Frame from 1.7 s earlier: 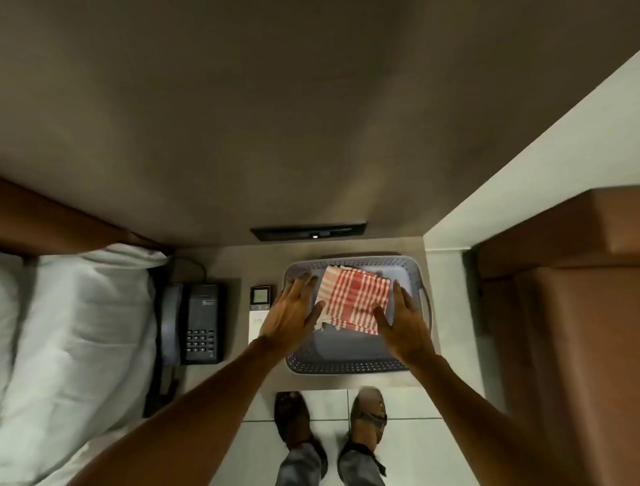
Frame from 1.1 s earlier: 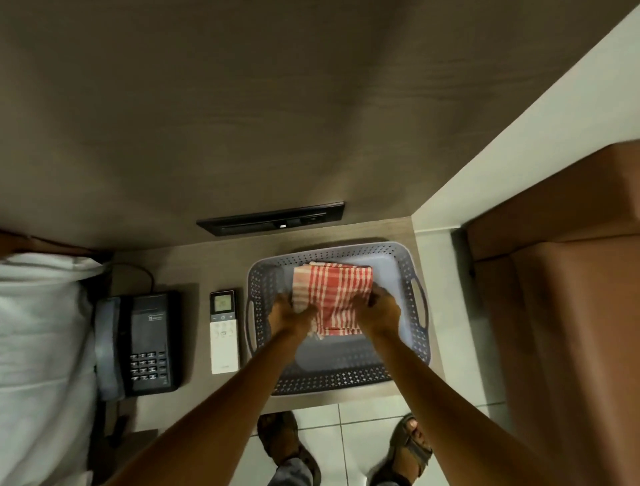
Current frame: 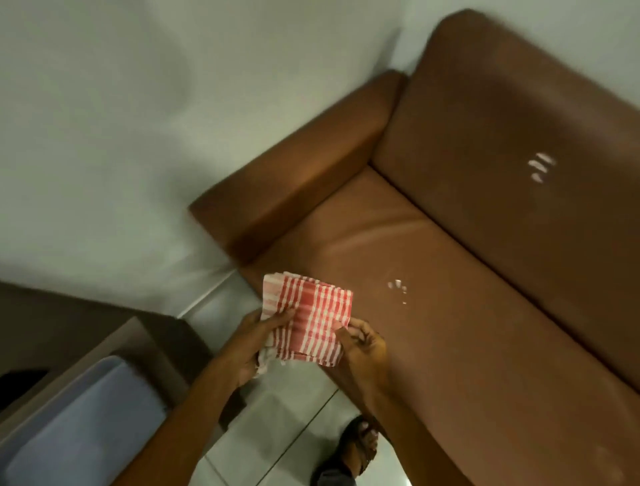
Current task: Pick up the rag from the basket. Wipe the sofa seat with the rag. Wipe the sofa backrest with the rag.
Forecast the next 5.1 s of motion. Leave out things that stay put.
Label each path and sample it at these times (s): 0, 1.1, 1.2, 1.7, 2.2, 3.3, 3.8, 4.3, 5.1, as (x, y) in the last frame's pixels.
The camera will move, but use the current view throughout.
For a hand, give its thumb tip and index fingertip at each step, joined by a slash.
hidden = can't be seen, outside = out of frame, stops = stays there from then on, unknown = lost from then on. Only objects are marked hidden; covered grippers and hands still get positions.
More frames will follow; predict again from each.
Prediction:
red and white checked rag: (307, 320) (383, 274) (397, 272) (410, 279) (478, 287) (414, 299) (537, 139) (538, 149) (476, 222)
left hand: (295, 315)/(297, 311) (396, 283)/(400, 263) (414, 282)/(416, 262) (422, 291)/(428, 273) (494, 296)/(501, 282) (422, 308)/(432, 294) (547, 164)/(543, 138) (548, 169)/(563, 137) (475, 236)/(494, 219)
right hand: (336, 329)/(335, 325) (441, 326)/(463, 314) (441, 326)/(463, 314) (441, 328)/(463, 317) (441, 334)/(467, 326) (446, 333)/(469, 320) (591, 217)/outside (583, 216)/outside (572, 229)/(632, 216)

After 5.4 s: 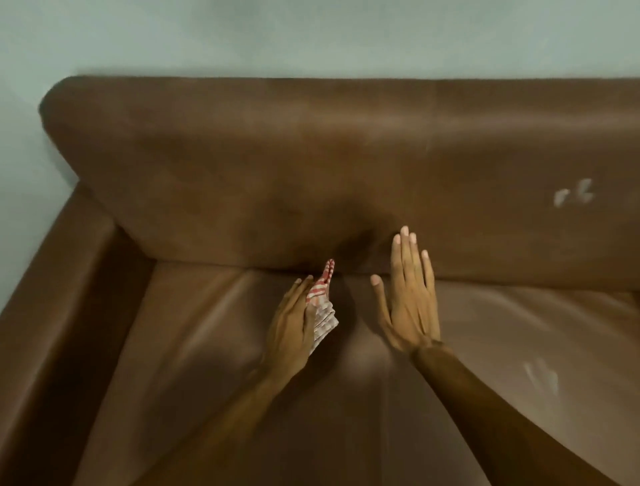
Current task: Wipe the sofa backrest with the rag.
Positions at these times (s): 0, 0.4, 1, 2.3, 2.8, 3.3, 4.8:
red and white checked rag: (320, 306) (487, 358) (519, 392) (524, 346) (540, 282) (561, 202) (529, 319)
left hand: (310, 300)/(310, 278) (480, 345)/(477, 320) (535, 412)/(539, 379) (544, 360)/(552, 335) unknown
right hand: (380, 274)/(402, 235) (601, 402)/(628, 378) (622, 448)/outside (619, 447)/outside unknown

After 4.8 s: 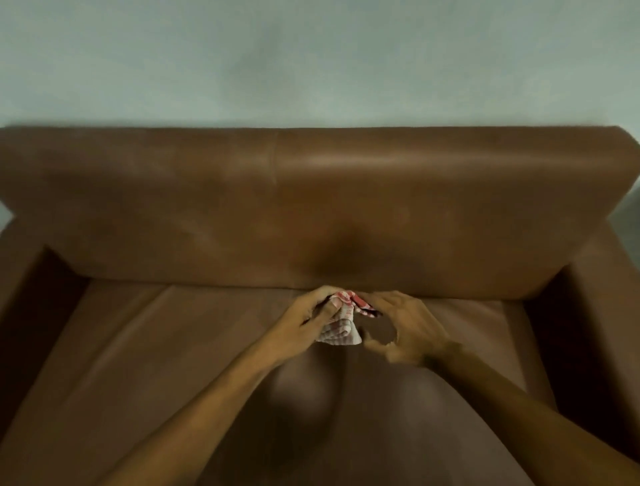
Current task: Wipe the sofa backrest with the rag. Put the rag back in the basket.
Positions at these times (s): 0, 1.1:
red and white checked rag: (342, 317) outside
left hand: (333, 301)/(344, 299) outside
right hand: (364, 332)/(351, 292) outside

